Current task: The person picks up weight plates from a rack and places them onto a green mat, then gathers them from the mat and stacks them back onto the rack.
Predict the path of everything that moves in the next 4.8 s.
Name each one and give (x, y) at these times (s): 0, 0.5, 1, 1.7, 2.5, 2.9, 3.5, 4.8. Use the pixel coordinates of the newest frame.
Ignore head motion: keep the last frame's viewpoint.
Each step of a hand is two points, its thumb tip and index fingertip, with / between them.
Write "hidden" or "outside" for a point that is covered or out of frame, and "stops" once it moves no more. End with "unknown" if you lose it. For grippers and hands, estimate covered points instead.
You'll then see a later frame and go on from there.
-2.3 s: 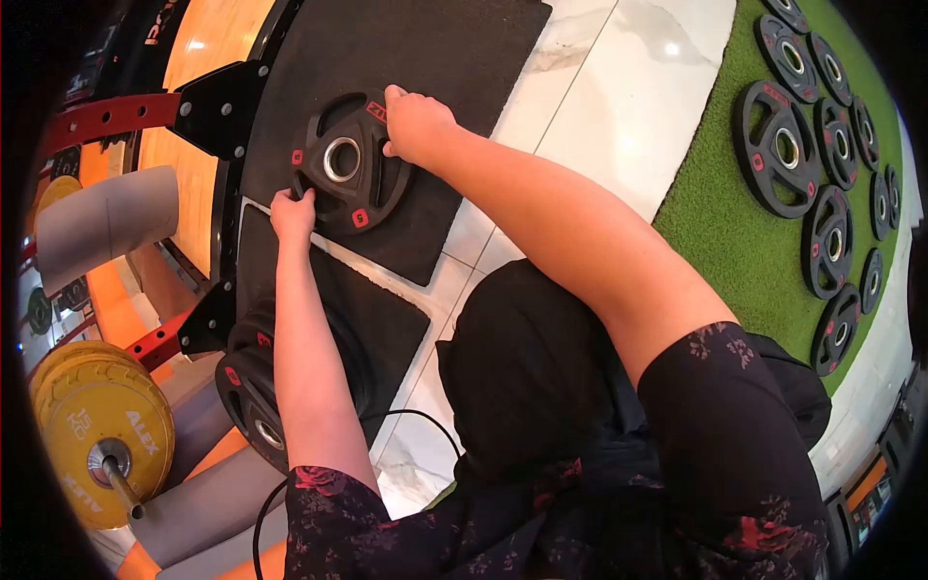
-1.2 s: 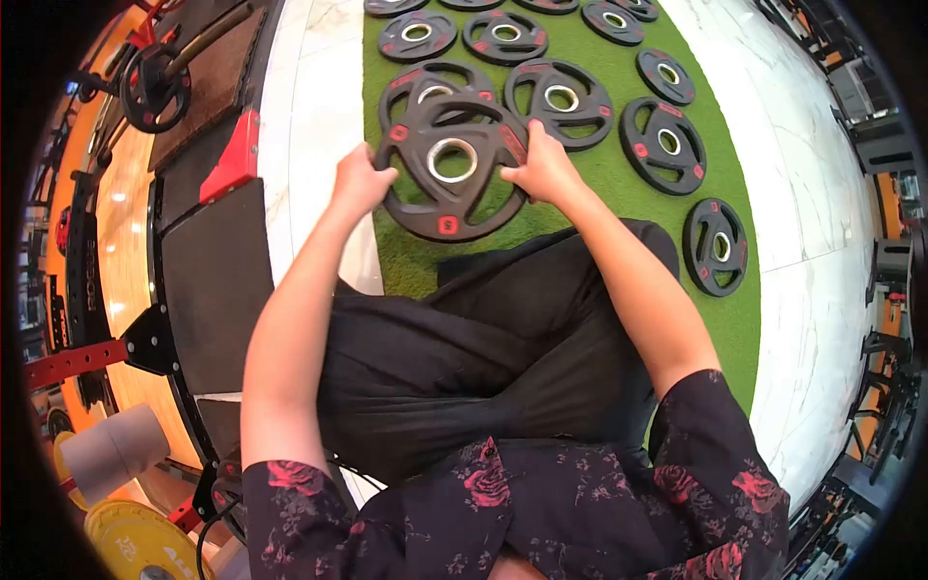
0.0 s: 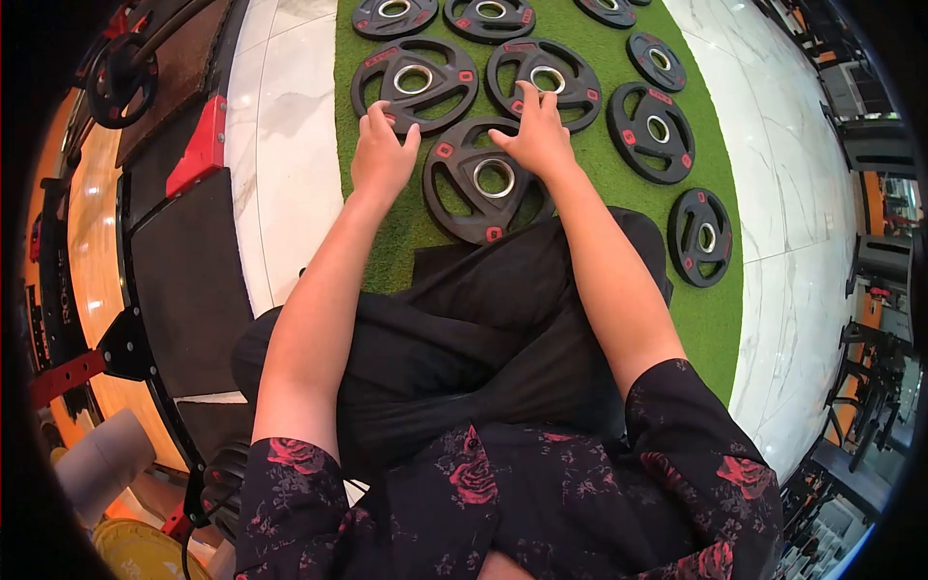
black tri-grip weight plate: (413, 84) (413, 84) (413, 84) (413, 84) (413, 84) (413, 84) (411, 85) (359, 105)
left hand: (416, 128)/(386, 107) (416, 128)/(393, 96) (409, 129)/(385, 99) (405, 130)/(381, 101) (396, 128)/(371, 103) (384, 111)/(356, 90) (370, 102)/(341, 95) (314, 132)/(287, 128)
right hand: (496, 134)/(526, 84) (506, 107)/(529, 80) (497, 113)/(516, 88) (492, 117)/(509, 94) (488, 121)/(503, 100) (470, 106)/(488, 79) (421, 82)/(468, 51) (371, 98)/(416, 56)

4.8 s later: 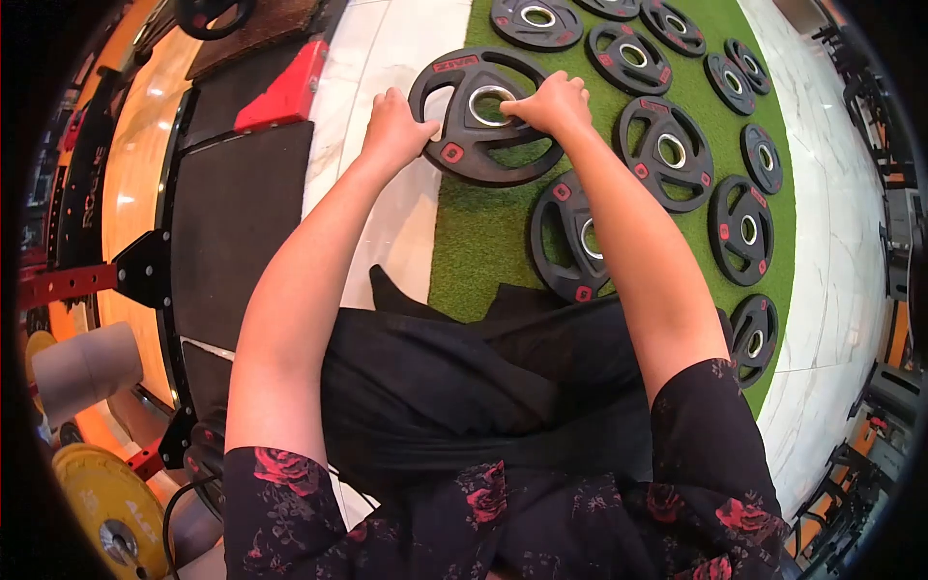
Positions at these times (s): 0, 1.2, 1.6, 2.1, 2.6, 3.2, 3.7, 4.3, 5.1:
black tri-grip weight plate: (580, 238) (580, 238) (580, 238) (580, 238) (598, 238) (594, 234) (580, 221) (551, 200) (554, 207)
black tri-grip weight plate: (489, 112) (227, 292) stops
left hand: (432, 123)/(401, 106) (221, 324)/(209, 328) (223, 323)/(209, 327) (301, 174)/(263, 154) (573, 208)/(534, 160) (585, 233)/(535, 194) (570, 219)/(517, 181) (518, 178)/(476, 174) (516, 167)/(499, 181)
right hand: (504, 109)/(560, 81) (228, 284)/(231, 234) (230, 286)/(233, 224) (395, 178)/(446, 97) (636, 245)/(677, 200) (605, 236)/(652, 217) (590, 224)/(639, 207) (586, 193)/(623, 186) (592, 183)/(614, 186)

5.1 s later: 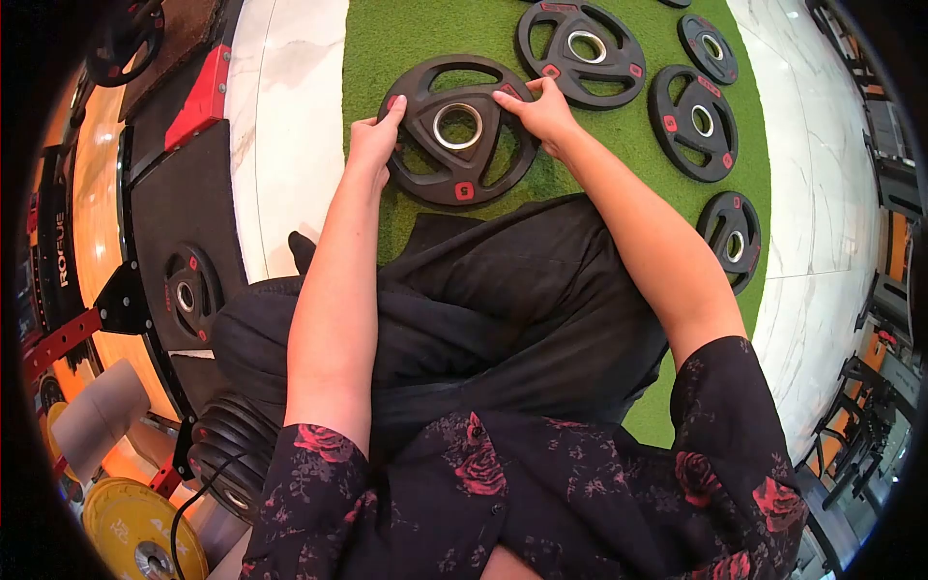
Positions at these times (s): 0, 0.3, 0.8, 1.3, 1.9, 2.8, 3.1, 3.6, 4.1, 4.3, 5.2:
black tri-grip weight plate: (458, 129) (459, 134) (268, 143) (176, 301) stops
black tri-grip weight plate: (583, 51) (583, 51) (583, 51) (583, 51) (583, 51) (583, 51) (583, 51) (583, 52) (552, 67) (505, 83) (442, 107)
left hand: (405, 100)/(397, 119) (405, 99)/(397, 133) (224, 141)/(216, 156) (168, 310)/(161, 319) (176, 305)/(169, 324) (274, 73)/(242, 72) (509, 18)/outside (581, 53)/(517, 16) (541, 67)/(482, 33) (489, 88)/(426, 56) (431, 111)/(362, 91)
right hand: (490, 95)/(525, 95) (483, 102)/(525, 105) (284, 105)/(341, 83) (168, 292)/(179, 240) (176, 284)/(180, 244) (304, 60)/(353, 19) (576, 24)/(615, 17) (590, 54)/(645, 43) (563, 71)/(620, 54) (516, 87)/(574, 59) (453, 103)/(503, 56)

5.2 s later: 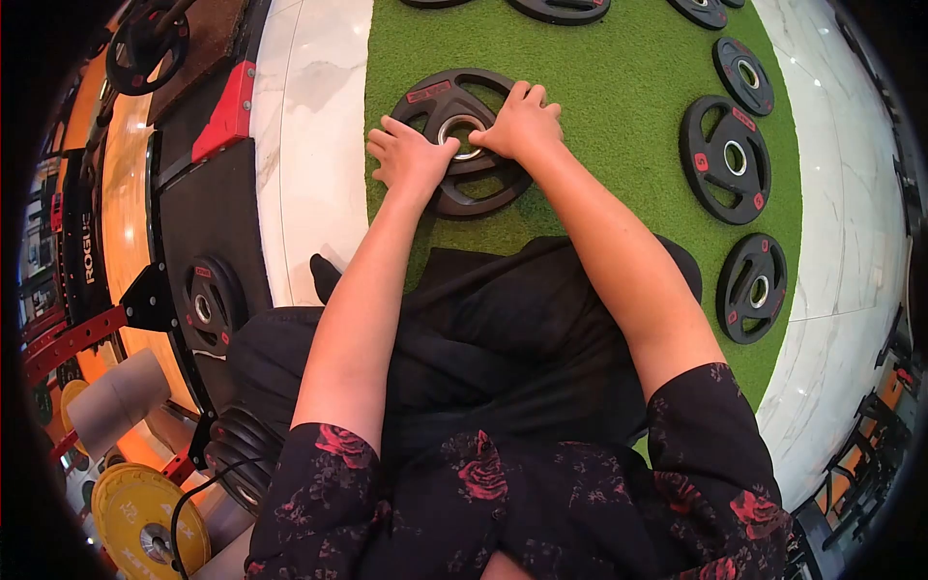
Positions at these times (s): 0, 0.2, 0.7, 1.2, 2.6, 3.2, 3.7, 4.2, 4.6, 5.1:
black tri-grip weight plate: (463, 141) (462, 141) (297, 170) (186, 321) (198, 306) stops
black tri-grip weight plate: (728, 158) (728, 158) (728, 158) (728, 158) (728, 158) (728, 158) (728, 159) (707, 154) (596, 136) (430, 153)
left hand: (452, 145)/(382, 121) (450, 146)/(381, 121) (286, 176)/(227, 171) (188, 326)/(165, 342) (191, 277)/(168, 287) (637, 100)/(600, 61) (723, 154)/(696, 95) (703, 146)/(671, 87) (584, 132)/(530, 78) (418, 153)/(353, 130)
right hand: (475, 137)/(528, 86) (475, 138)/(528, 90) (307, 162)/(350, 83) (183, 320)/(177, 269) (215, 245)/(231, 193) (675, 116)/(701, 98) (733, 164)/(774, 174) (712, 161)/(756, 176) (605, 143)/(651, 144) (441, 148)/(511, 107)

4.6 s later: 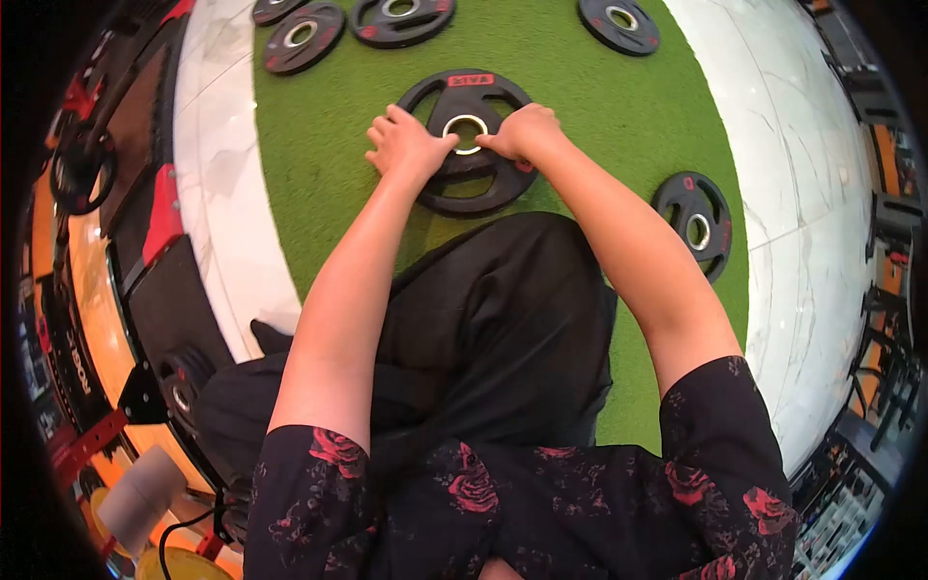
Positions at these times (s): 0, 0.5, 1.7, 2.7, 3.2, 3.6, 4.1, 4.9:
black tri-grip weight plate: (465, 139) (322, 209) (184, 281) (180, 404) (179, 398) stops
left hand: (449, 141)/(386, 110) (315, 211)/(258, 207) (176, 290)/(140, 297) (179, 406)/(171, 423) (179, 401)/(171, 419) (153, 341)/(136, 348) (423, 105)/(388, 79) (664, 219)/(659, 191)
right hand: (477, 143)/(530, 126) (327, 202)/(379, 143) (188, 270)/(188, 195) (176, 404)/(153, 357) (172, 395)/(152, 346) (156, 342)/(156, 292) (476, 108)/(509, 70) (694, 234)/(735, 233)

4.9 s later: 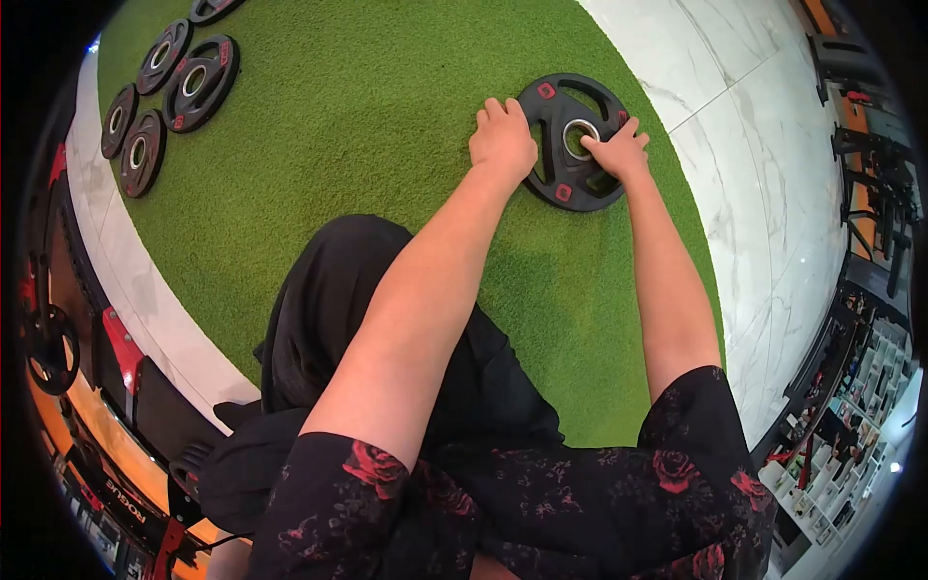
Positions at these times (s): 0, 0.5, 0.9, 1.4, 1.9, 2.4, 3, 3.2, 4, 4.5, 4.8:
smaller black tri-grip weight plate: (576, 141) (380, 112) (210, 249) (199, 271) (153, 443) (203, 491) (200, 496) stops
left hand: (525, 141)/(507, 113) (324, 132)/(301, 110) (196, 285)/(181, 282) (188, 308)/(176, 310) (168, 475)/(167, 479) (222, 516)/(224, 519) (200, 501)/(194, 511) (164, 484)/(155, 481) (110, 430)/(97, 412) (142, 201)/(132, 193) (184, 118)/(168, 113)
right hand: (581, 139)/(637, 118) (393, 110)/(452, 57) (209, 243)/(211, 173) (198, 271)/(195, 205) (151, 445)/(116, 404) (199, 496)/(166, 470) (171, 463)/(149, 426) (151, 446)/(129, 402) (123, 304)/(116, 223) (185, 116)/(204, 70) (207, 78)/(240, 27)

